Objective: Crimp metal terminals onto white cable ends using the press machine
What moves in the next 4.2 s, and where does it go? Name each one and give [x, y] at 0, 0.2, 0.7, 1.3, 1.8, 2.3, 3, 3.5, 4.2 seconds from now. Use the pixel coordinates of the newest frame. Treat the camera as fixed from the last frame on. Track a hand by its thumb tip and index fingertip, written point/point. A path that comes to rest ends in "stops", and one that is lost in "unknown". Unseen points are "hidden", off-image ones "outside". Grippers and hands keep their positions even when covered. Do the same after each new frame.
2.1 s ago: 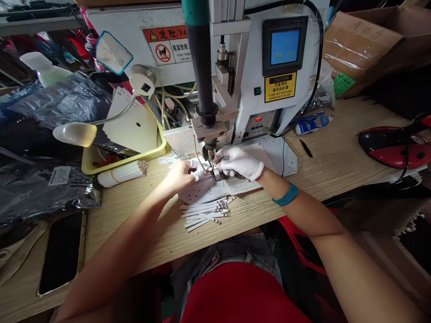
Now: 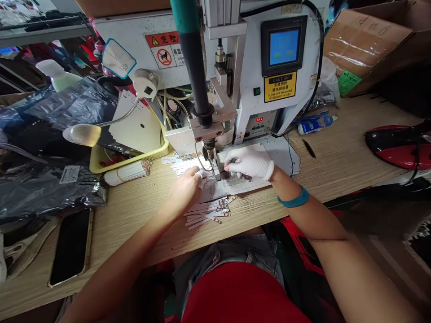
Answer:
right hand: [225, 168]/[225, 169] [223, 162]/[223, 160] [218, 167]/[217, 166] [217, 166]/[217, 163] [217, 166]/[219, 163] [216, 168]/[218, 163] [236, 172]/[236, 176] [224, 165]/[223, 166] [217, 166]/[217, 165]

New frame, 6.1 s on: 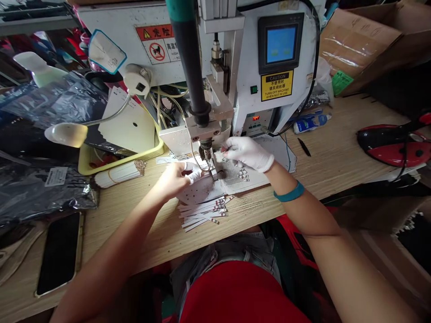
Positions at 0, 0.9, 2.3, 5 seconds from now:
white cable strip: [201, 170] [203, 166] [211, 204] hidden
left hand: [199, 177]/[194, 181] [195, 177]/[200, 178] [209, 210]/[210, 209] [200, 176]/[201, 178]
right hand: [223, 157]/[222, 154] [214, 164]/[221, 168] unknown

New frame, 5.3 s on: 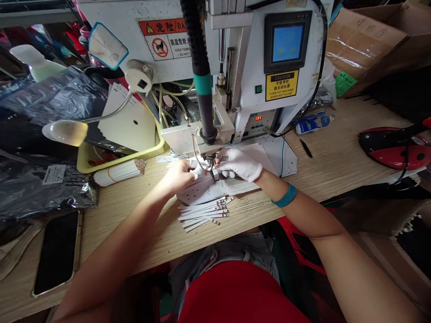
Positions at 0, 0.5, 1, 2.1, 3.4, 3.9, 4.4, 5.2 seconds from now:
white cable strip: [203, 167] [203, 167] [204, 167] [205, 192] hidden hidden hidden hidden
left hand: [196, 178]/[200, 179] [199, 177]/[201, 178] [197, 177]/[203, 177] [204, 193]/[204, 194] [202, 175]/[200, 180] [206, 178]/[202, 184] [202, 172]/[198, 183] [164, 184]/[175, 182]
right hand: [216, 168]/[218, 162] [216, 168]/[219, 162] [216, 167]/[218, 162] [237, 160]/[232, 160] [216, 166]/[216, 162] [216, 166]/[215, 162] [216, 166]/[216, 162] [216, 207]/[216, 214]

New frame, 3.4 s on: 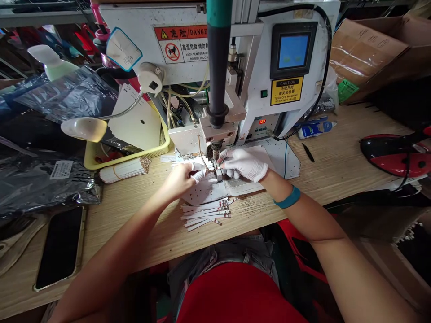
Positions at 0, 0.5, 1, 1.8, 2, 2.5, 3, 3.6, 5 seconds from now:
white cable strip: hidden hidden hidden hidden hidden [198, 172] [207, 167] stops
left hand: [206, 174]/[204, 180] [211, 177]/[206, 184] [207, 172]/[202, 183] [170, 182]/[180, 181] [200, 200]/[203, 205] [192, 176]/[195, 178] [207, 174]/[202, 179] [206, 174]/[204, 178] [206, 175]/[202, 182]
right hand: [220, 167]/[220, 163] [220, 167]/[219, 163] [220, 167]/[220, 163] [220, 206]/[220, 214] [219, 196]/[217, 200] [221, 166]/[227, 174] [221, 167]/[223, 170] [220, 167]/[222, 169] [230, 160]/[230, 164]

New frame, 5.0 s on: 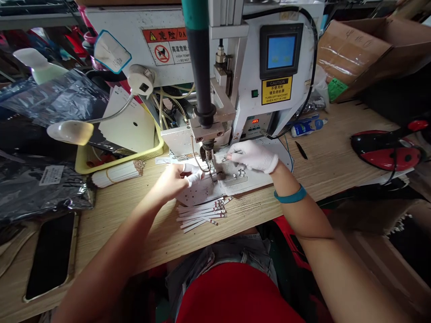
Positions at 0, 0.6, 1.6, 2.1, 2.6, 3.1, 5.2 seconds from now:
white cable strip: hidden hidden [204, 169] [205, 168] [205, 168] [207, 191] hidden
left hand: [203, 176]/[198, 183] [194, 180]/[196, 179] [204, 175]/[200, 181] [204, 175]/[196, 178] [202, 176]/[200, 179] [202, 196]/[207, 195] unknown
right hand: [226, 159]/[226, 164] [232, 176]/[230, 177] [215, 168]/[216, 164] [215, 168]/[218, 163] [216, 169]/[218, 163] [247, 168]/[244, 164] [218, 169]/[218, 163]

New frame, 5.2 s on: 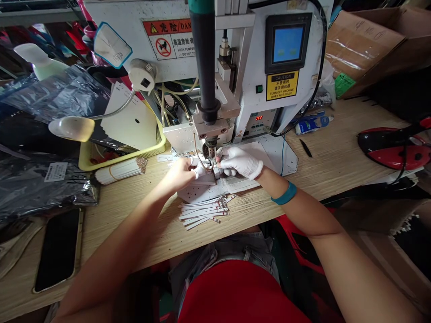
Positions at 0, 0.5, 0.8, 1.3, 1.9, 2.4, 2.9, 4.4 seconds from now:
white cable strip: hidden [205, 165] [204, 165] [189, 172] hidden hidden hidden hidden
white cable strip: hidden hidden hidden hidden hidden [201, 195] [185, 192] [202, 174]
right hand: [219, 167]/[219, 161] [219, 167]/[218, 162] [221, 164]/[218, 161] [215, 186]/[214, 187] [228, 185]/[224, 182] [207, 197]/[206, 194] [213, 195]/[213, 193] [238, 160]/[235, 160]

